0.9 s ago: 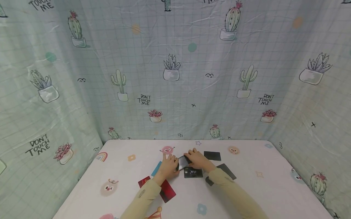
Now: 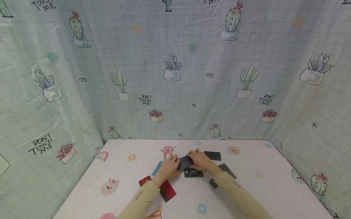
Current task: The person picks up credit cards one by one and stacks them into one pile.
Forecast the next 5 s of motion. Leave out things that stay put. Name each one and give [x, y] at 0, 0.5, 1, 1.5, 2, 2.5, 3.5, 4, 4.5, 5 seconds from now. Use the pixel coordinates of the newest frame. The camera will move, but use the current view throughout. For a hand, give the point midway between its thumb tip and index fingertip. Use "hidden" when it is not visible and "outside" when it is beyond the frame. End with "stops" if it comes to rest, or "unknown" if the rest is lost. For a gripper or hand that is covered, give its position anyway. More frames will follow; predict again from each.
plain black card: [185, 162] [188, 162] [191, 163] [193, 165] [196, 168] [196, 169] [194, 171] stops
left hand: [179, 166] [180, 165] [183, 164] [186, 167] [189, 170] [188, 170] stops
right hand: [187, 162] [189, 162] [192, 163] [195, 166] [199, 169] [199, 170] stops

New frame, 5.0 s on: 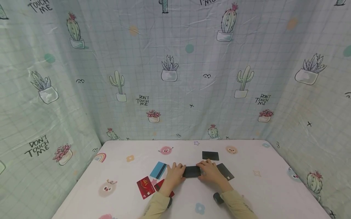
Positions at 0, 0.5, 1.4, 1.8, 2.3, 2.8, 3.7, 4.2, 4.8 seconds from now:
left hand: [185, 173] [185, 174] [184, 174] [184, 174] [184, 174] [184, 173] [173, 179] [166, 188] [159, 191]
right hand: [196, 172] [196, 172] [196, 172] [196, 173] [196, 173] [197, 173] [189, 180] [180, 189] [170, 198]

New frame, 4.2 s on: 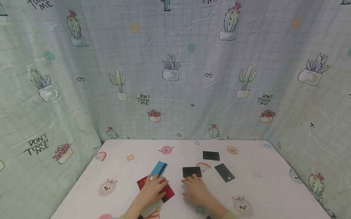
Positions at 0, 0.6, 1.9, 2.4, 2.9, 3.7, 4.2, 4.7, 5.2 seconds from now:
left hand: [166, 188] [159, 190] [162, 192] stops
right hand: [180, 189] [170, 198] [166, 198] [170, 198] stops

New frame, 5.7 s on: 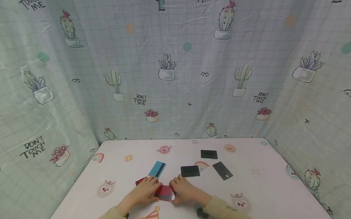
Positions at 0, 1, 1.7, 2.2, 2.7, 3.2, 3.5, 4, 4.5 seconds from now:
red card with black stripe: [165, 193] [170, 192] [175, 189] [180, 188] [184, 185] [188, 183] [190, 181] [191, 177] [191, 174]
left hand: [160, 194] [164, 193] [169, 192] [172, 191] [176, 188] [180, 186] [182, 184] [184, 179] [184, 176]
right hand: [169, 196] [173, 193] [179, 190] [185, 188] [191, 185] [194, 184] [196, 183] [198, 178] [197, 175]

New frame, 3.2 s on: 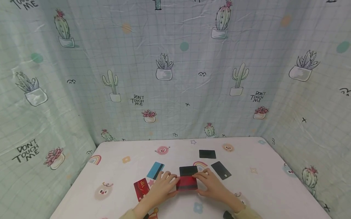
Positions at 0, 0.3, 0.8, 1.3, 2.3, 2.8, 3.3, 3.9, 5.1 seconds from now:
red card with black stripe: [186, 183] [189, 182] [190, 177] [190, 175] [190, 170] stops
left hand: [178, 186] [181, 185] [183, 179] [182, 176] [183, 171] stops
right hand: [193, 184] [195, 183] [196, 178] [196, 175] [196, 170] stops

